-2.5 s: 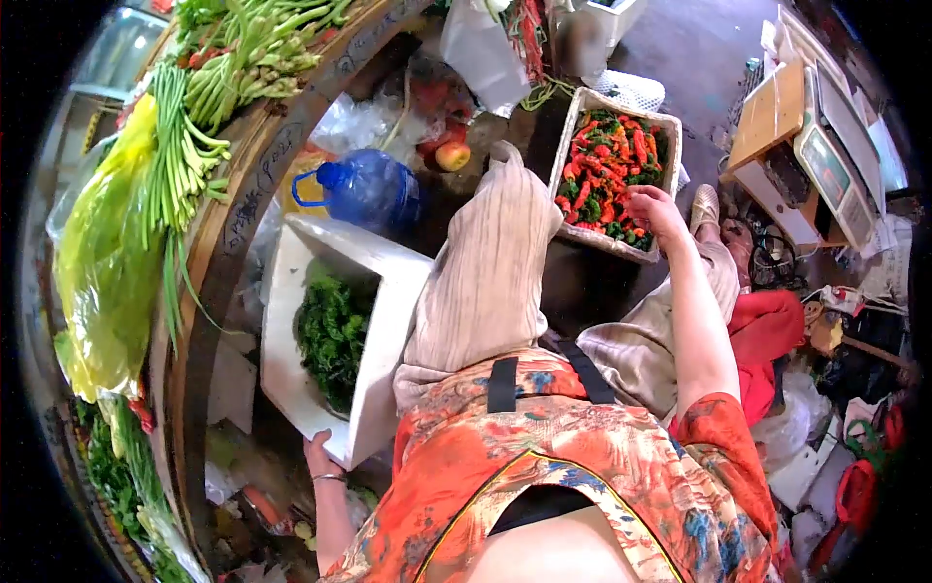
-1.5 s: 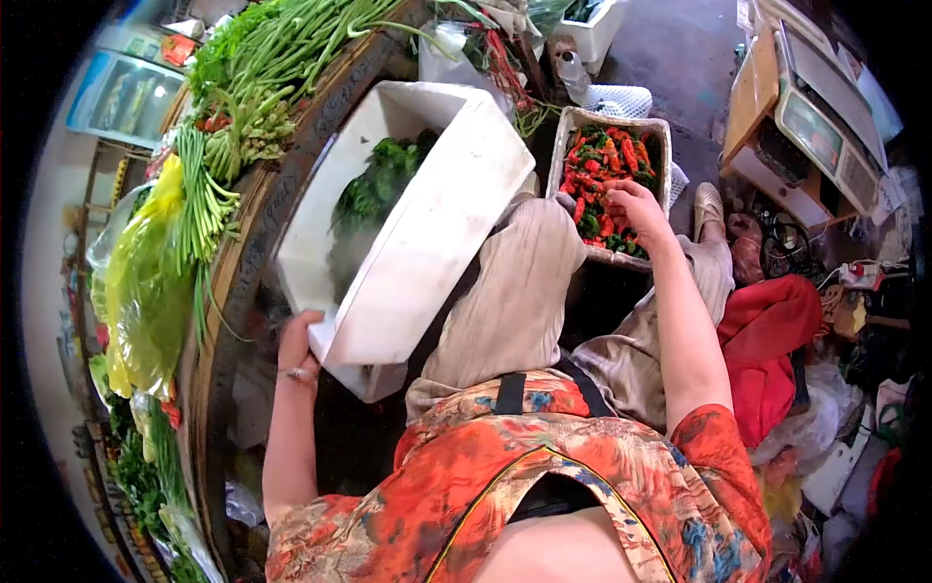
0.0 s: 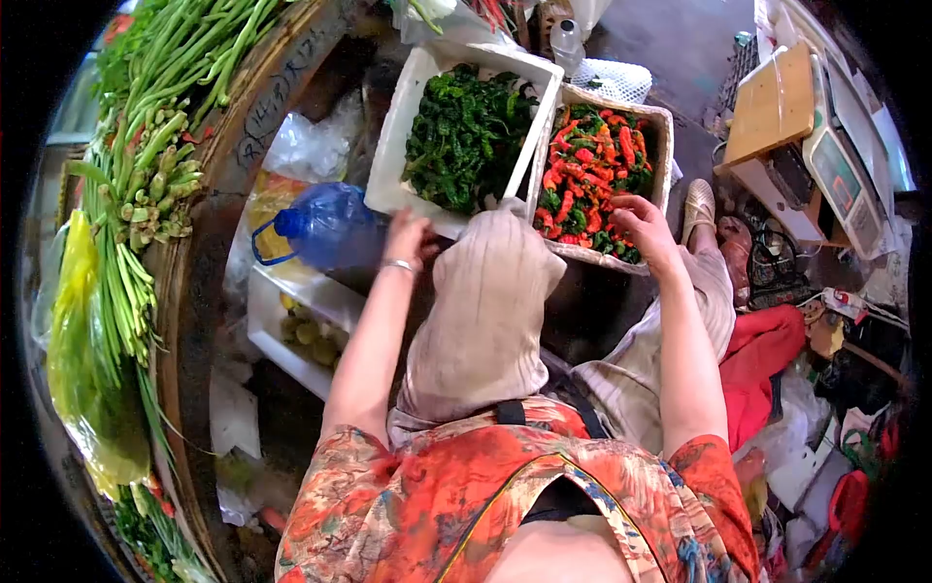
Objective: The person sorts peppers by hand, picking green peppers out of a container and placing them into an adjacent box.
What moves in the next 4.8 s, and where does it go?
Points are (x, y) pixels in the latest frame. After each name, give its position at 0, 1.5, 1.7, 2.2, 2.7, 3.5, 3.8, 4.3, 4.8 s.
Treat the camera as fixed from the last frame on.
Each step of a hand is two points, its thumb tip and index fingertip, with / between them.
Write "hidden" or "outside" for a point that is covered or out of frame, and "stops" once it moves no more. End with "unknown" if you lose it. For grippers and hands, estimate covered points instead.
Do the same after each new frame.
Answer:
white foam box of green peppers: (463, 138) (455, 120) stops
handful of green peppers: hidden hidden hidden hidden (633, 170) hidden hidden (598, 174) (609, 204)
left hand: (430, 219)/(422, 208) (577, 89)/(584, 81) (577, 94)/(584, 85) (573, 92)/(581, 84) (565, 88)/(574, 79) (571, 88)/(581, 78) (576, 91)/(588, 83) (574, 93)/(586, 84) (566, 91)/(580, 82)
right hand: (616, 211)/(612, 202) (622, 177)/(629, 180) (623, 189)/(631, 178) (620, 195)/(625, 190) (637, 148)/(619, 151) (577, 100)/(568, 110) (581, 219)/(588, 213) (588, 179)/(588, 174) (606, 205)/(611, 203)

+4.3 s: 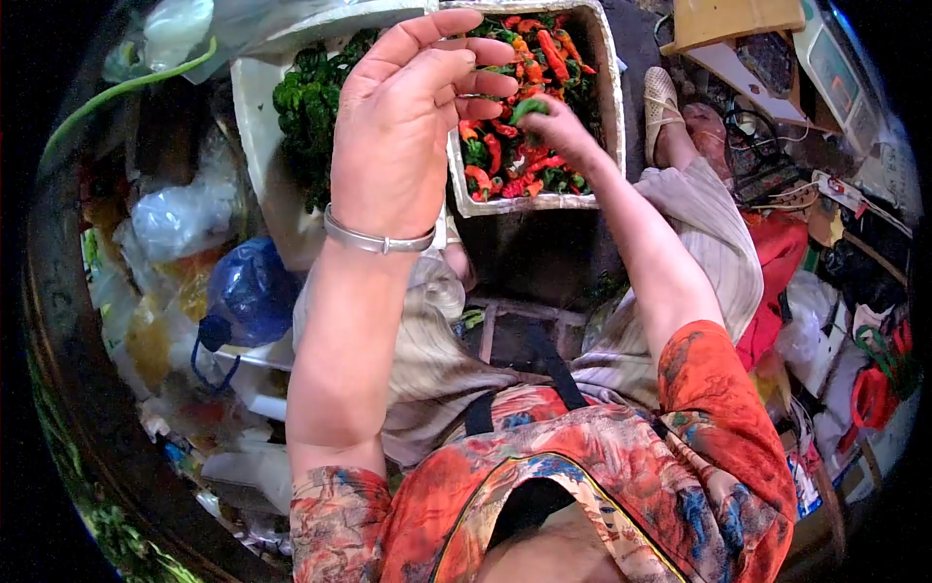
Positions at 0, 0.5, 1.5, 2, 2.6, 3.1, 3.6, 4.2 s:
handful of green peppers: (529, 111) (551, 131) (549, 146) (524, 143) (522, 149) (521, 152) hidden hidden
left hand: (460, 52)/(477, 23) (444, 53)/(465, 23) (447, 52)/(469, 22) (419, 41)/(440, 8) (433, 56)/(459, 21) (400, 53)/(428, 16) (420, 55)/(462, 10) (416, 55)/(450, 18)
right hand: (518, 122)/(515, 114) (548, 136)/(552, 128) (540, 159)/(543, 141) (516, 148)/(498, 130) (498, 164)/(498, 151) (529, 138)/(522, 139) (484, 156)/(499, 143) (506, 173)/(514, 157)

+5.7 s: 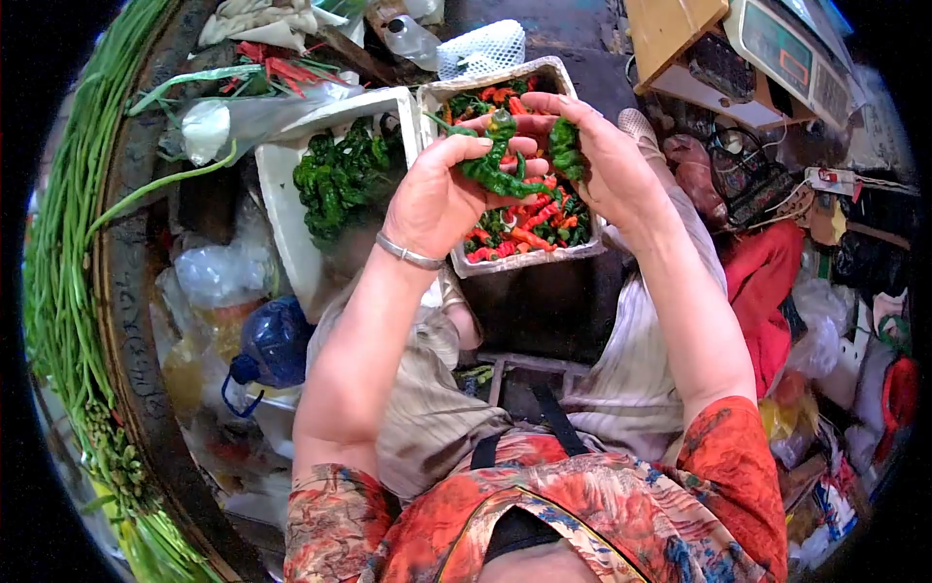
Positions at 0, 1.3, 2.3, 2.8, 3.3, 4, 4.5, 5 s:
left hand: (478, 140)/(510, 119) (323, 180)/(291, 145) (392, 173)/(381, 144) (406, 180)/(394, 142) (407, 179)/(399, 146) (424, 183)/(417, 146) (435, 187)/(430, 150) (427, 190)/(420, 154)
right hand: (564, 96)/(527, 99) (529, 118)/(508, 125) (534, 194)/(532, 181) (554, 216)/(553, 209) (547, 179)/(562, 183) (509, 221)/(511, 202) (540, 206)/(545, 198) (536, 232)/(550, 206)

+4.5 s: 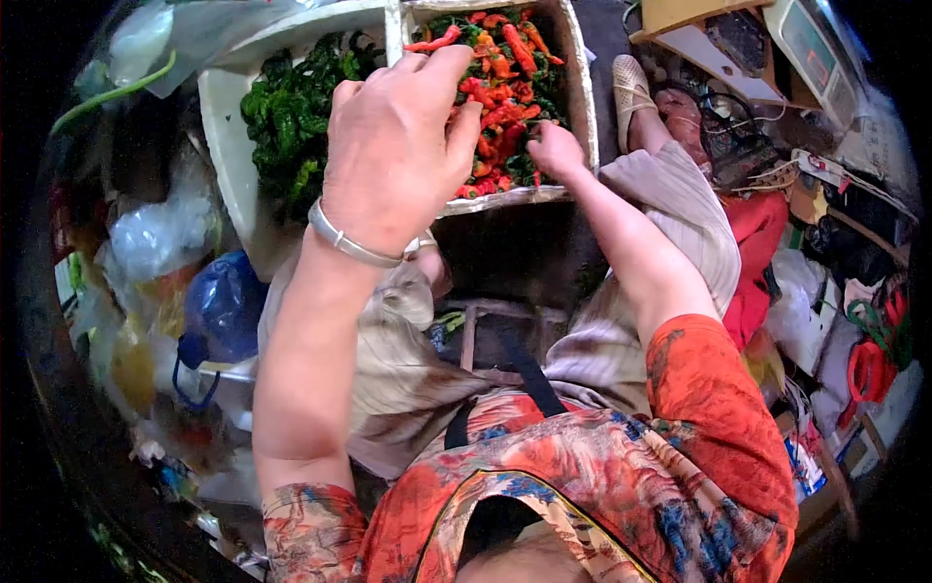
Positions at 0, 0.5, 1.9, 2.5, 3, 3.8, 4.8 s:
right hand: (531, 142)/(535, 134) (520, 169)/(536, 143) (553, 159)/(561, 146) (550, 154)/(550, 145) (536, 158)/(541, 145) (520, 169)/(523, 140) (509, 161)/(514, 131)

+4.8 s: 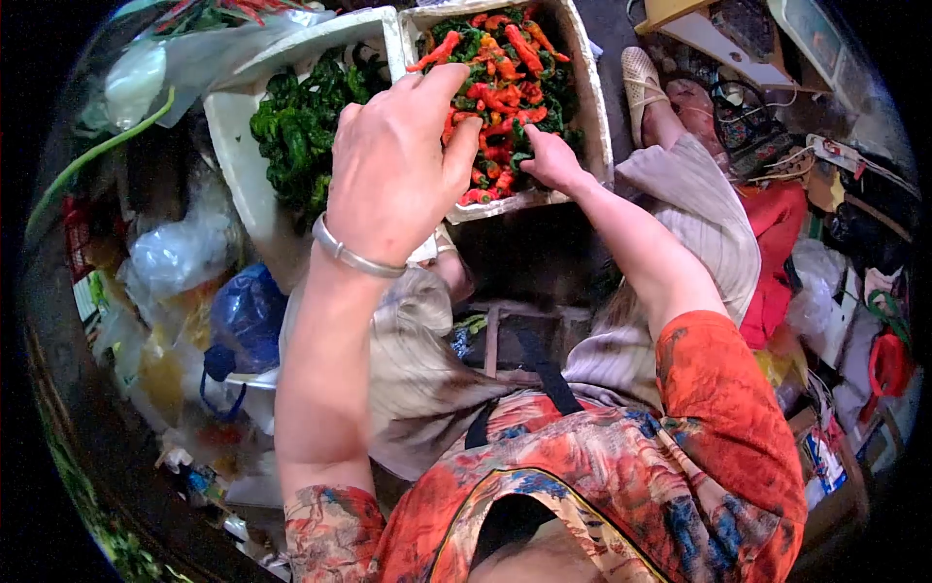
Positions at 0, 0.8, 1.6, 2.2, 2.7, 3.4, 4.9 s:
handful of green peppers: (521, 149) (535, 70) (529, 71) (245, 108) hidden hidden hidden
small bunch of green peppers: hidden hidden (612, 52) (520, 72) (447, 225) (420, 205) hidden
left hand: (470, 123)/(460, 72) (561, 133)/(514, 23) (520, 113)/(516, 24) (266, 115)/(253, 75) (215, 100)/(181, 76) (248, 84)/(220, 54) (365, 92)/(359, 42)
right hand: (522, 163)/(525, 132) (532, 59)/(516, 35) (575, 27)/(534, 21) (511, 74)/(490, 78) (443, 233)/(443, 237) (422, 214)/(424, 213) (542, 151)/(551, 139)

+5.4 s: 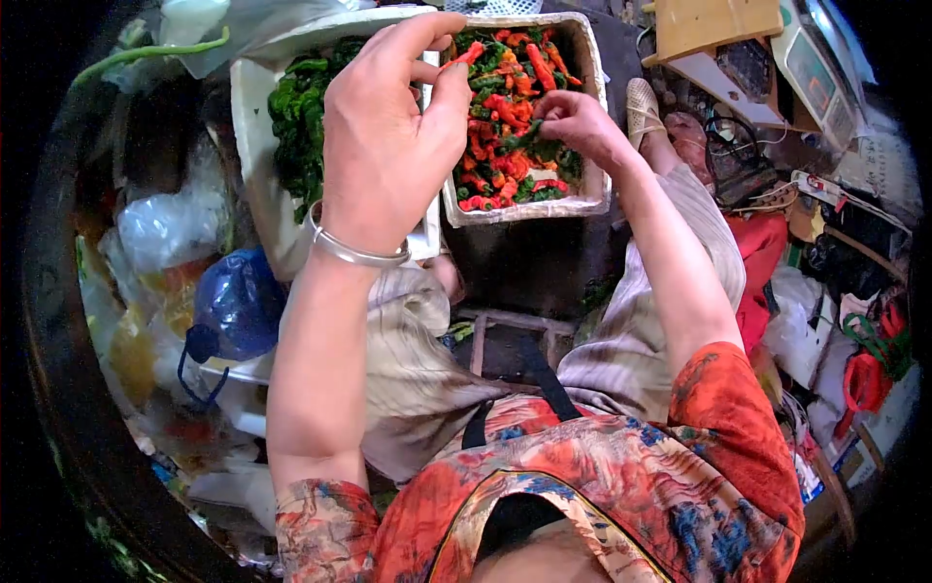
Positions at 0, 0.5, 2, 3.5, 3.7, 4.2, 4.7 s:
small bunch of green peppers: hidden hidden (557, 143) (556, 143) (555, 148) (555, 150) (558, 167)
left hand: (455, 69)/(460, 25) (463, 74)/(468, 30) (467, 89)/(477, 51) (489, 99)/(498, 62) (479, 95)/(490, 56) (481, 98)/(490, 62) (491, 90)/(495, 58)
right hand: (542, 131)/(539, 121) (540, 177)/(541, 175) (557, 149)/(574, 135) (550, 153)/(572, 121) (553, 158)/(579, 129) (555, 164)/(571, 137) (557, 171)/(562, 173)

